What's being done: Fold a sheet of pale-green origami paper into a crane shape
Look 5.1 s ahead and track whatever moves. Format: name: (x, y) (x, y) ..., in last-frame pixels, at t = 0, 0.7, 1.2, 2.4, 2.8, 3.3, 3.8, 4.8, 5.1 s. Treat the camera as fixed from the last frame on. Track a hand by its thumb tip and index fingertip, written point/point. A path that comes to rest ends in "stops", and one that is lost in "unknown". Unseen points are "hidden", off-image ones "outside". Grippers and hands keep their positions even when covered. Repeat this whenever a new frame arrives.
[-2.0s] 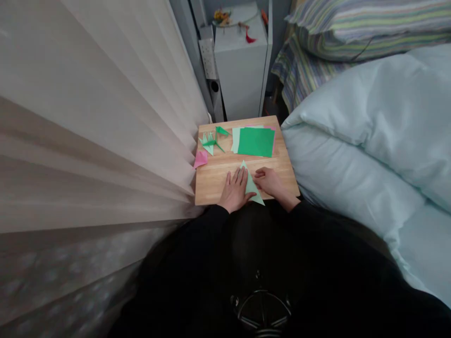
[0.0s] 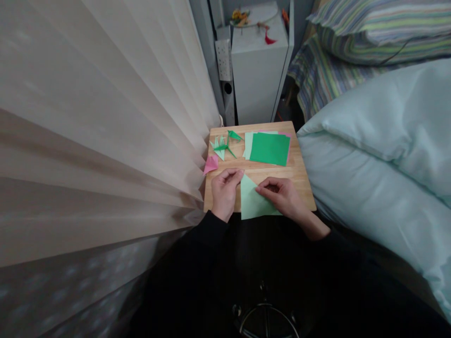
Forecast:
pale-green origami sheet: (254, 200) (239, 182) (240, 180) (273, 199) (266, 197) (262, 201) (261, 202) (259, 201) (257, 198)
left hand: (245, 171)/(242, 172) (238, 168)/(231, 168) (233, 166)/(227, 168) (264, 187)/(260, 182) (261, 180)/(258, 181) (254, 177)/(251, 181) (251, 175)/(248, 177) (248, 173)/(244, 175) (252, 176)/(249, 178)
right hand: (254, 189)/(257, 194) (266, 183)/(270, 188) (279, 169)/(279, 168) (270, 176)/(278, 169) (261, 178)/(262, 183) (255, 184)/(258, 191) stops

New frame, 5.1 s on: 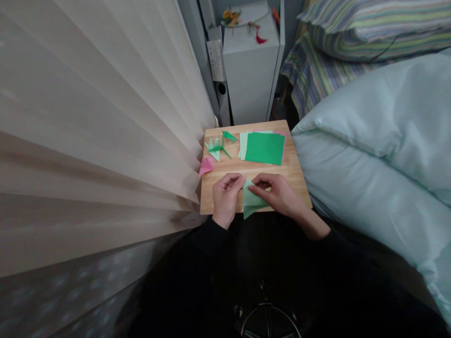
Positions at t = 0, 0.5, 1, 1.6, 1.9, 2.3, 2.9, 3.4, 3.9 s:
pale-green origami sheet: (252, 199) (257, 194) (258, 206) (257, 206) (255, 203) (251, 220) (257, 212) (259, 207) (257, 206)
left hand: (246, 177)/(243, 179) (256, 183)/(253, 188) (260, 190)/(255, 196) (260, 191)/(254, 196) (257, 186)/(255, 191) (257, 185)/(251, 194) (266, 193)/(259, 195) (259, 188)/(256, 192) (253, 183)/(250, 187)
right hand: (248, 188)/(251, 193) (253, 180)/(260, 183) (251, 184)/(261, 190) (258, 177)/(262, 180) (251, 185)/(258, 188) (251, 187)/(254, 184) (259, 175)/(265, 178) (256, 179)/(259, 183) (251, 187)/(256, 191)

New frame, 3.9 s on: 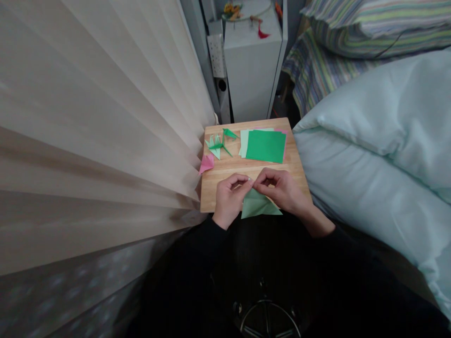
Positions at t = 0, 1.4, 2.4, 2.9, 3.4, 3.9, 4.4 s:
pale-green origami sheet: (259, 204) (252, 200) (253, 176) (238, 181) (241, 183) (250, 179) (251, 179)
left hand: (255, 181)/(251, 185) (246, 177)/(243, 181) (238, 181)/(240, 166) (236, 182)/(236, 184) (242, 185)/(238, 189) (240, 186)/(239, 181) (226, 180)/(232, 173)
right hand: (252, 185)/(257, 189) (251, 186)/(254, 191) (264, 169)/(270, 175) (248, 187)/(251, 175) (239, 200)/(243, 172) (261, 176)/(262, 171) (270, 171)/(270, 169)

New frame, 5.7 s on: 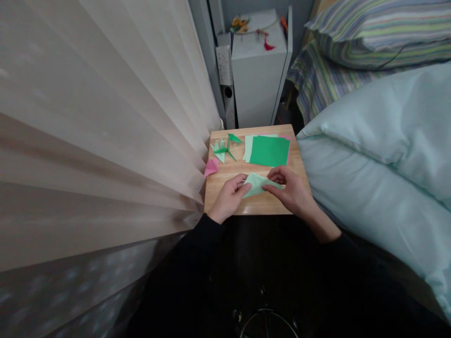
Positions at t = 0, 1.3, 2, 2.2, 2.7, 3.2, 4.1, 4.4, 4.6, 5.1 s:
pale-green origami sheet: (256, 185) (258, 189) (270, 187) (266, 183) (248, 173) (254, 181) (252, 177) (251, 179) (250, 181) (255, 184)
left hand: (257, 185)/(256, 185) (250, 181)/(248, 184) (257, 186)/(253, 190) (253, 183)/(249, 187) (237, 175)/(234, 180) (247, 177)/(242, 182) (238, 173)/(244, 171) (243, 178)/(228, 158) (244, 178)/(224, 154) (249, 181)/(248, 176)
right hand: (262, 186)/(269, 179) (273, 169)/(273, 181) (254, 187)/(256, 187) (256, 185)/(256, 185) (271, 174)/(273, 179) (260, 182)/(261, 184) (273, 175)/(275, 174) (268, 180)/(268, 169) (267, 182)/(269, 172) (264, 184)/(267, 180)

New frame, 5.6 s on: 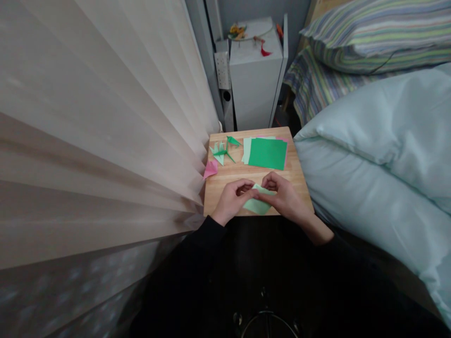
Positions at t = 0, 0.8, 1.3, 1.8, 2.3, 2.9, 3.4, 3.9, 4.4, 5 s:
pale-green origami sheet: (259, 201) (262, 187) (258, 193) (256, 196) (257, 191) (260, 179) (270, 192) (268, 208) (251, 195) (260, 188)
left hand: (260, 190)/(258, 190) (270, 199)/(265, 202) (259, 188)/(256, 183) (259, 189)/(256, 194) (249, 182)/(246, 188) (260, 177)/(257, 177) (267, 183)/(261, 186) (265, 199)/(257, 202) (242, 185)/(238, 187) (256, 184)/(247, 187)
right hand: (252, 194)/(263, 189) (257, 186)/(266, 184) (253, 196)/(263, 199) (250, 200)/(261, 203) (252, 194)/(252, 189) (258, 180)/(257, 179) (269, 195)/(267, 194) (258, 203)/(257, 196) (258, 205)/(259, 205) (273, 199)/(273, 202)

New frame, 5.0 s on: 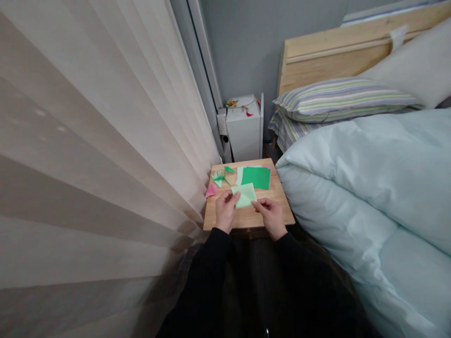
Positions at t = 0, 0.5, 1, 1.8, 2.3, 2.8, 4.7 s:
pale-green origami sheet: (244, 195) (243, 202) (239, 205) (239, 205) (238, 206) (242, 193) (245, 195)
left hand: (240, 192)/(236, 196) (240, 198)/(237, 201) (237, 200)/(236, 200) (239, 203)/(237, 196) (229, 196)/(239, 195) (237, 193)/(237, 186) (238, 188)/(238, 185)
right hand: (251, 201)/(255, 207) (253, 203)/(256, 210) (246, 213)/(247, 210) (245, 215)/(247, 212) (246, 210)/(247, 209) (243, 193)/(244, 195) (253, 189)/(256, 190)

